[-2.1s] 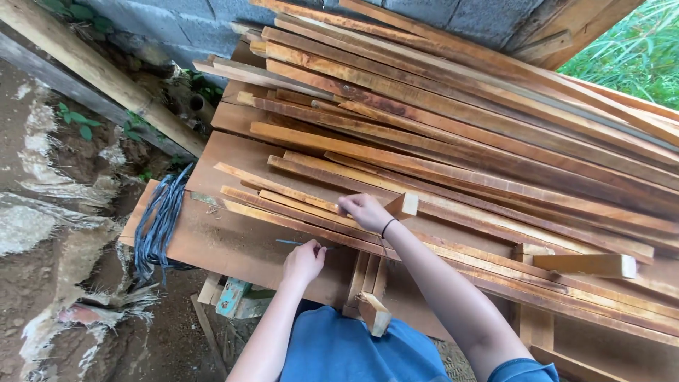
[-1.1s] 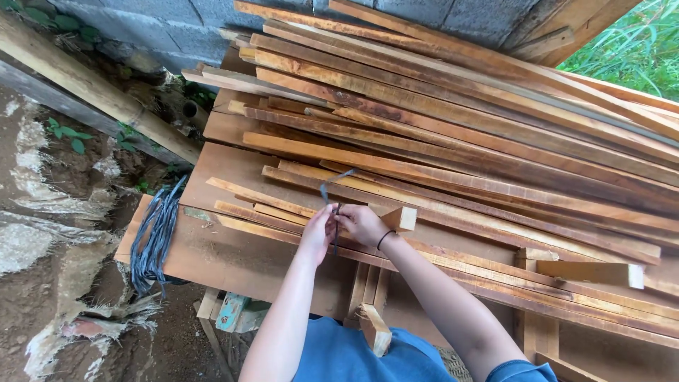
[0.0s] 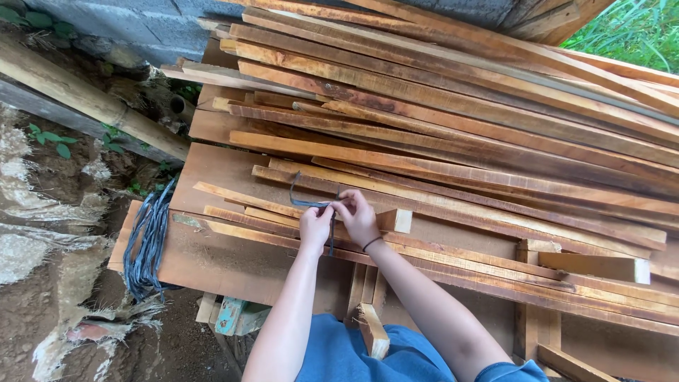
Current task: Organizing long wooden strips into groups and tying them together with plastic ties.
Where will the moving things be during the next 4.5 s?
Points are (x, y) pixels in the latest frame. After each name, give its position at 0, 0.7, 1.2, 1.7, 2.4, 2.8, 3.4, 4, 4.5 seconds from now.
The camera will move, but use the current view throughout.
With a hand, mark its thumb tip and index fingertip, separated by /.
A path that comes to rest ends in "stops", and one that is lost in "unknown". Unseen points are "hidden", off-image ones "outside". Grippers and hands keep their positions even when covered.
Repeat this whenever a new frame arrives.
dark plastic tie: (329, 209) (333, 209) (340, 246) (339, 236) (342, 231) (341, 227) (341, 224) (343, 229) (341, 234)
left hand: (333, 207)/(333, 210) (335, 206)/(334, 208) (326, 257)/(344, 261) (326, 234)/(326, 244) (342, 237)/(342, 255) (344, 234)/(343, 255) (341, 234)/(346, 255) (337, 246)/(343, 263) (339, 254)/(341, 274)
right hand: (334, 204)/(338, 197) (340, 208)/(336, 207) (356, 197)/(355, 201) (353, 189)/(347, 192) (343, 189)/(343, 190) (345, 198)/(361, 189) (343, 212)/(343, 212) (346, 209)/(343, 211) (344, 205)/(340, 207)

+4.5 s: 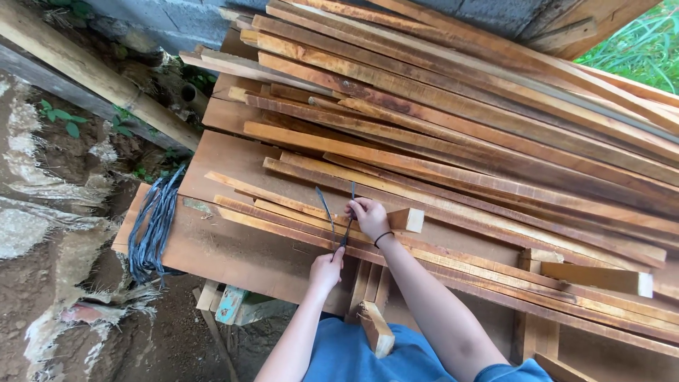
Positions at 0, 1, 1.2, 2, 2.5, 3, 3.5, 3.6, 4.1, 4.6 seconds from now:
dark plastic tie: (346, 231) (341, 207) (346, 204) (348, 208) (351, 210) (347, 212) (344, 217) (343, 214) (343, 218) (334, 222)
left hand: (342, 251)/(343, 271) (329, 151)/(345, 170) (350, 195)/(344, 188) (348, 215)/(347, 216) (347, 211)/(347, 212) (346, 203)/(348, 211) (338, 187)/(337, 193) (340, 188)/(340, 194) (337, 184)/(335, 186) (183, 233)/(183, 229)
right hand: (352, 203)/(347, 205) (342, 215)/(343, 215) (348, 211)/(346, 217) (352, 216)/(348, 203) (350, 218)/(352, 223) (353, 215)/(353, 216) (354, 224)/(356, 228) (355, 214)/(353, 217) (359, 228)/(365, 217) (228, 219)/(228, 210)

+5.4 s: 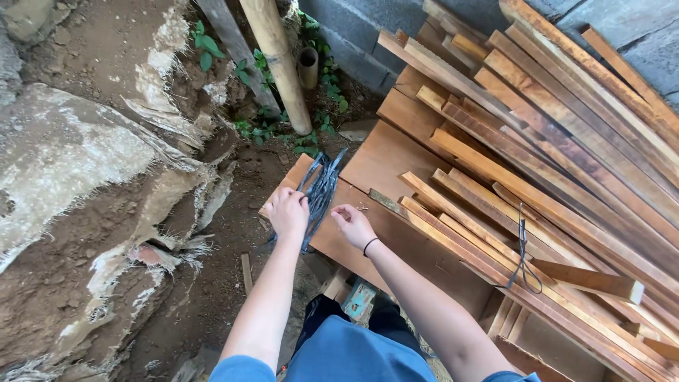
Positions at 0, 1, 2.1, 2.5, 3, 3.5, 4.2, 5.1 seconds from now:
dark plastic tie: hidden (353, 236) (619, 337) (674, 369) (638, 357) (543, 372) outside (669, 341)
left hand: (306, 199)/(303, 197) (346, 192)/(349, 197) (628, 345)/(606, 341) (678, 356)/(656, 341) (657, 334)/(634, 318) (652, 326)/(641, 314) (628, 340)/(597, 328) outside/(677, 334)
right hand: (334, 215)/(333, 212) (363, 270)/(361, 258) (616, 349)/(616, 337) outside/(675, 374) (651, 378)/(635, 373) (578, 361)/(565, 361) (590, 365)/(576, 360) outside

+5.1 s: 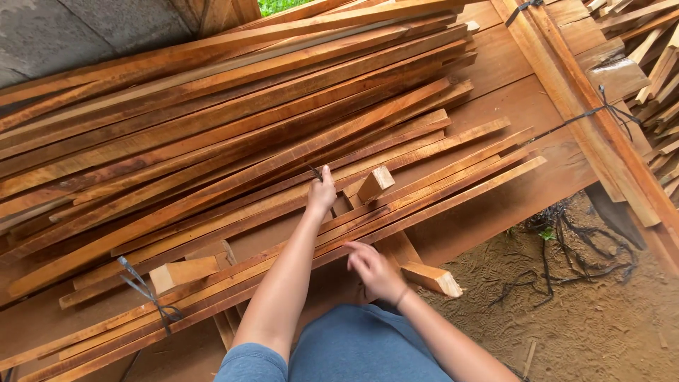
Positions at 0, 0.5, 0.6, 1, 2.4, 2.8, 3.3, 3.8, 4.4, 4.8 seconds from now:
dark plastic tie: (332, 208) (331, 185) (322, 185) (327, 187) (332, 199) (327, 196) (333, 198) (336, 201) (333, 206) (338, 215)
left hand: (328, 168)/(339, 191) (315, 171)/(328, 196) (325, 171)/(334, 196) (303, 172)/(317, 195) (328, 202)/(331, 200) (281, 145)/(294, 147) (336, 194)/(342, 205) (336, 203)/(339, 211) (337, 209)/(337, 208) (339, 210)/(337, 209)
right hand: (353, 259)/(351, 270) (342, 207)/(334, 196) (332, 209)/(329, 202) (335, 206)/(328, 202) (335, 211)/(331, 211) (334, 212)/(330, 214) (336, 209)/(330, 214) (343, 200)/(338, 204) (340, 213)/(336, 206) (346, 221)/(344, 225)

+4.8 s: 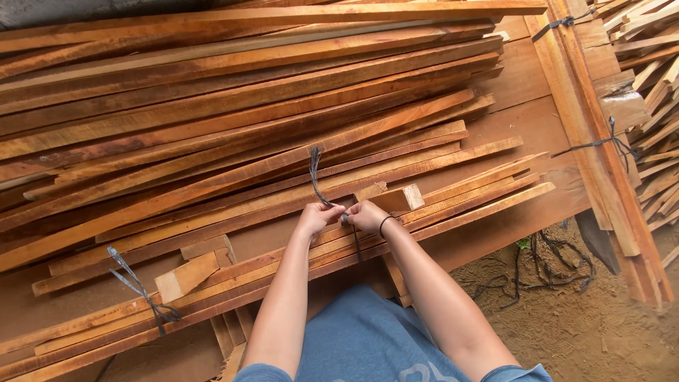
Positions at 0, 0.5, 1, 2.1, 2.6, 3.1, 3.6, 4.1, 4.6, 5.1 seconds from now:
dark plastic tie: (342, 214) (342, 212) (344, 218) (348, 218) (347, 214) (354, 204) (358, 207) (358, 207) (353, 211) (357, 213)
left hand: (344, 209)/(341, 208) (341, 208)/(341, 208) (328, 188)/(333, 194) (338, 199)/(346, 207) (324, 188)/(332, 195) (353, 222)/(360, 212) (362, 221)/(363, 212) (352, 220)/(352, 216) stops
right hand: (350, 222)/(347, 226) (348, 212)/(341, 208) (349, 231)/(355, 239) (351, 232)/(348, 238) (349, 212)/(351, 218) (353, 213)/(351, 219) (355, 214)/(353, 218) (354, 221)/(349, 214) (359, 217)/(357, 216) (358, 221)/(360, 224)

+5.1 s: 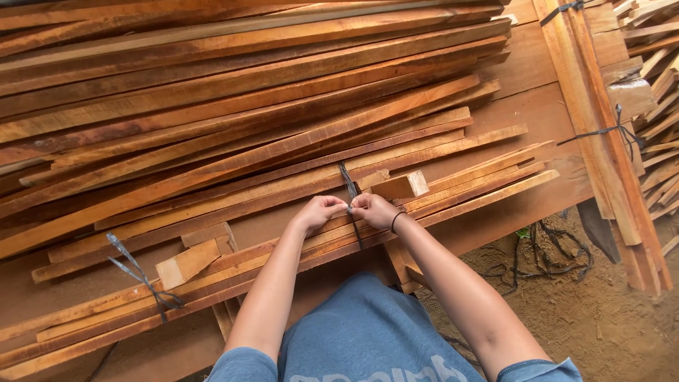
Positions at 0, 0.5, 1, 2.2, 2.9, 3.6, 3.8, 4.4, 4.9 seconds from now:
bundle of long wooden strips: (301, 253) (301, 253) (301, 253) (301, 253) (298, 274) (307, 303) (310, 296) (309, 292) (290, 268)
dark plastic tie: (351, 205) (348, 198) (341, 216) (376, 295) stops
left hand: (347, 208)/(349, 206) (340, 208)/(344, 207) (333, 203)/(330, 211) (300, 198)/(306, 207) (270, 272)/(283, 274) (269, 303)/(280, 298) (266, 301)/(279, 296) (256, 304)/(286, 282) (269, 264)/(275, 272)
right hand: (353, 212)/(355, 216) (351, 205)/(345, 206) (352, 227)/(346, 229) (322, 200)/(327, 197) (308, 268)/(327, 239) (320, 293)/(332, 264) (320, 287)/(331, 260) (323, 292)/(322, 257) (317, 278)/(305, 230)

